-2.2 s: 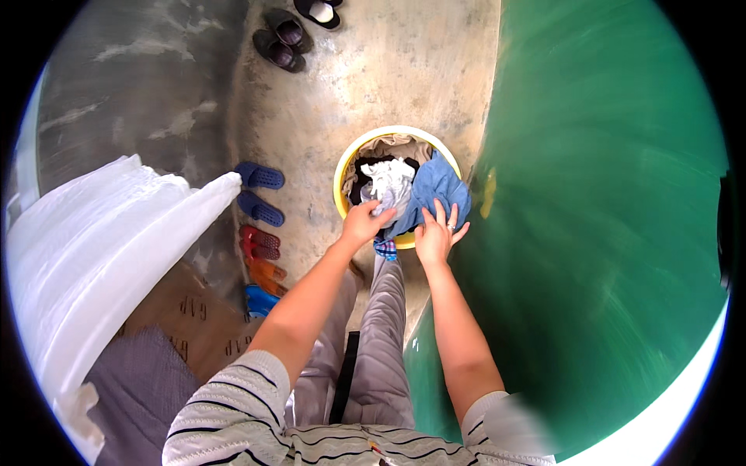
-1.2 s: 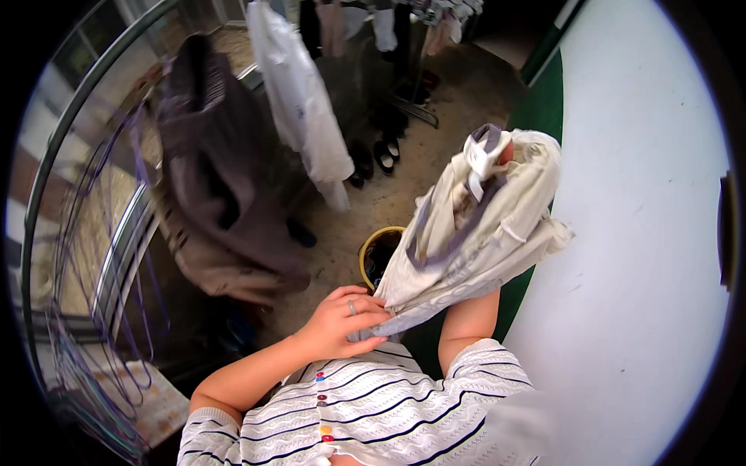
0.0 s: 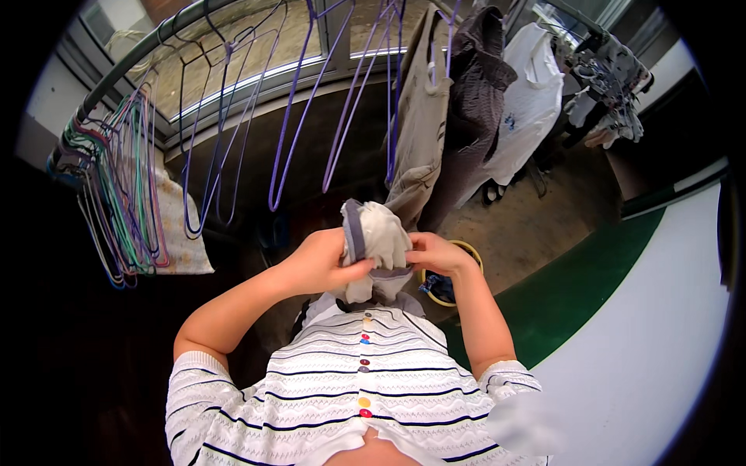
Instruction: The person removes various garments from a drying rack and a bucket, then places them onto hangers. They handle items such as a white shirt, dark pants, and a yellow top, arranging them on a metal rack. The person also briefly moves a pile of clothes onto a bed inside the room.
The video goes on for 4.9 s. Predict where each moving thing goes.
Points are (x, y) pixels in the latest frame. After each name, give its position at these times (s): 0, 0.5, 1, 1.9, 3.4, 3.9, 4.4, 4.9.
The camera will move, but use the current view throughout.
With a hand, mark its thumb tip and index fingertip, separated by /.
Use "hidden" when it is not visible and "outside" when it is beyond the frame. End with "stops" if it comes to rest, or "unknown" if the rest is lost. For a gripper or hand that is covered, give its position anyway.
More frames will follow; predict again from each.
cream shirt with gray collar: (377, 247) (344, 249) (336, 248) (312, 263) (288, 261) (310, 247) (302, 235) (322, 230)
left hand: (365, 267)/(370, 248) (328, 269)/(324, 249) (289, 259)/(303, 246) (313, 255)/(327, 244) (267, 244)/(282, 236) (271, 246)/(305, 227) (284, 273)/(262, 242) (273, 272)/(270, 273)
right hand: (405, 256)/(392, 240) (364, 251)/(348, 211) (375, 236)/(379, 212) (337, 248)/(294, 247) (334, 225)/(319, 221) (318, 262)/(315, 253) (367, 206)/(339, 184) (380, 172)/(377, 161)

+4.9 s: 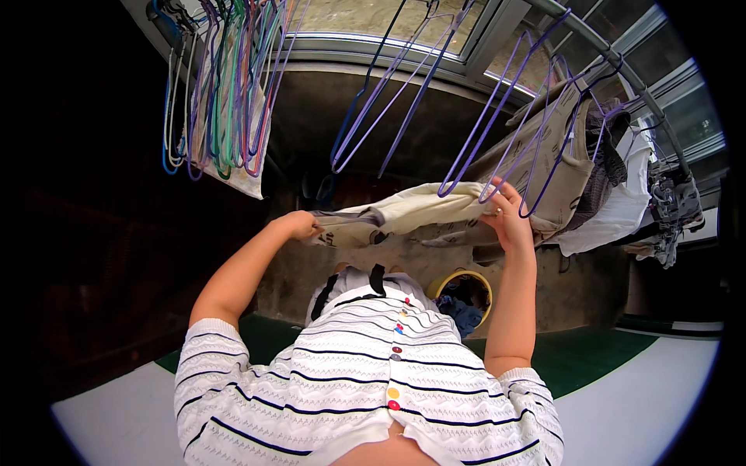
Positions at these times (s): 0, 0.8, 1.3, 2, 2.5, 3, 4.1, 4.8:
cream shirt with gray collar: (402, 213) (379, 210) (399, 217) (368, 202) (399, 204) (383, 232) (302, 215) (245, 260)
left hand: (325, 226)/(320, 226) (349, 183)/(388, 190) (349, 189)/(378, 192) (352, 186)/(362, 183) (346, 213)/(342, 203) (321, 228)/(316, 218) (305, 205)/(294, 186) (300, 237)/(298, 237)
right hand: (488, 193)/(485, 180) (385, 234)/(378, 232) (440, 216)/(432, 204) (395, 205)/(390, 192) (465, 175)/(471, 181) (438, 202)/(446, 205) (316, 220)/(309, 208) (223, 121)/(230, 110)

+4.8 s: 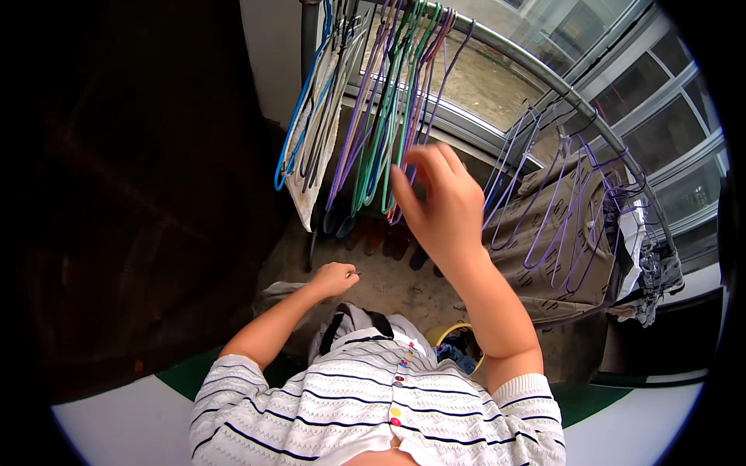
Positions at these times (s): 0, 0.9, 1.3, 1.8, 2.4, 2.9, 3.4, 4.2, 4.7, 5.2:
cream shirt with gray collar: (291, 291) (373, 267) (370, 275) (424, 274) (486, 303) (501, 301) (490, 299) (488, 298) (503, 306) (504, 313)
green hanger: hidden (489, 112) (503, 181) (500, 286) (530, 297) (560, 303) (544, 325) (517, 299) (510, 308) (482, 294)
left hand: (357, 279)/(350, 278) (366, 269)/(361, 257) (376, 269)/(376, 262) (420, 267)/(421, 261) (497, 288)/(493, 281) (507, 286)/(503, 288) (504, 289)/(501, 290) (485, 279)/(486, 271) (475, 303)/(478, 296) (434, 285)/(428, 281)
right hand: (400, 172)/(414, 165) (514, 189)/(521, 158) (540, 290)/(546, 266) (521, 309)/(519, 299) (545, 304)/(535, 309) (567, 308)/(554, 315) (548, 315)/(535, 321) (535, 312)/(530, 317) (534, 314)/(529, 308) (553, 320)/(556, 318)

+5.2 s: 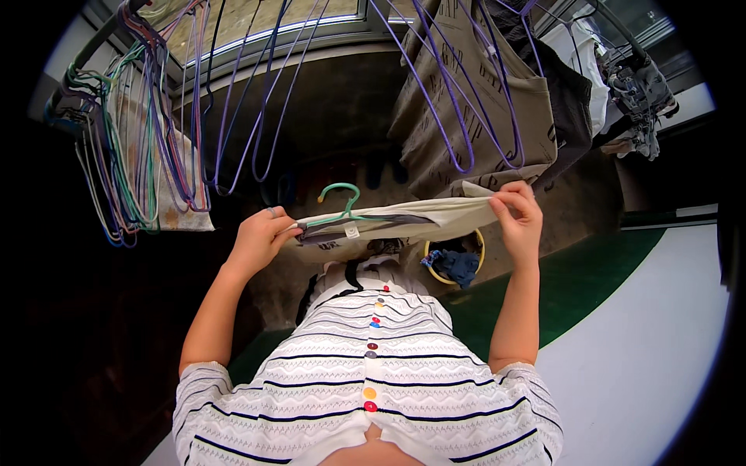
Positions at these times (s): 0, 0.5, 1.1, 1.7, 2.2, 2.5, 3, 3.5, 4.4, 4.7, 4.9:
cream shirt with gray collar: (402, 224) (397, 225) (354, 257) (347, 238) (347, 244) (348, 243) (343, 237) (347, 239) (377, 237) (353, 244) (338, 246)
green hanger: (356, 214) (378, 229) (343, 248) (334, 253) (335, 261) (337, 233) (335, 232) (320, 216) (268, 246) (282, 242) (314, 238)
left hand: (298, 232)/(291, 230) (319, 238)/(317, 234) (289, 248)/(284, 245) (293, 258)/(290, 255) (300, 268)/(291, 267) (292, 252)/(288, 252) (288, 252)/(279, 254) (273, 246)/(269, 245) (223, 265)/(214, 269) (232, 261)/(221, 267) (256, 254)/(250, 257)
right hand: (491, 202)/(495, 198) (471, 211)/(470, 203) (453, 233)/(454, 237) (410, 230)/(418, 224) (416, 225)/(418, 215) (416, 231)/(417, 221) (417, 222)/(421, 212) (415, 227)/(422, 217) (470, 194)/(465, 200) (463, 211)/(458, 194) (413, 241)/(410, 213)

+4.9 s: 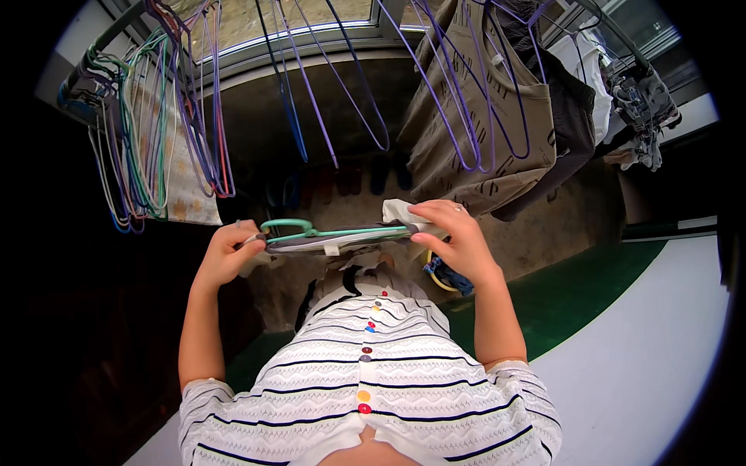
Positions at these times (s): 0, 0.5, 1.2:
cream shirt with gray collar: (344, 241) (359, 231) (459, 253)
green hanger: (321, 233) (450, 224) (528, 247)
left hand: (262, 247)/(256, 250) (297, 243)/(295, 211) (350, 224)/(396, 219)
right hand: (417, 240)/(415, 211) (460, 221)/(463, 220) (533, 247)/(536, 243)

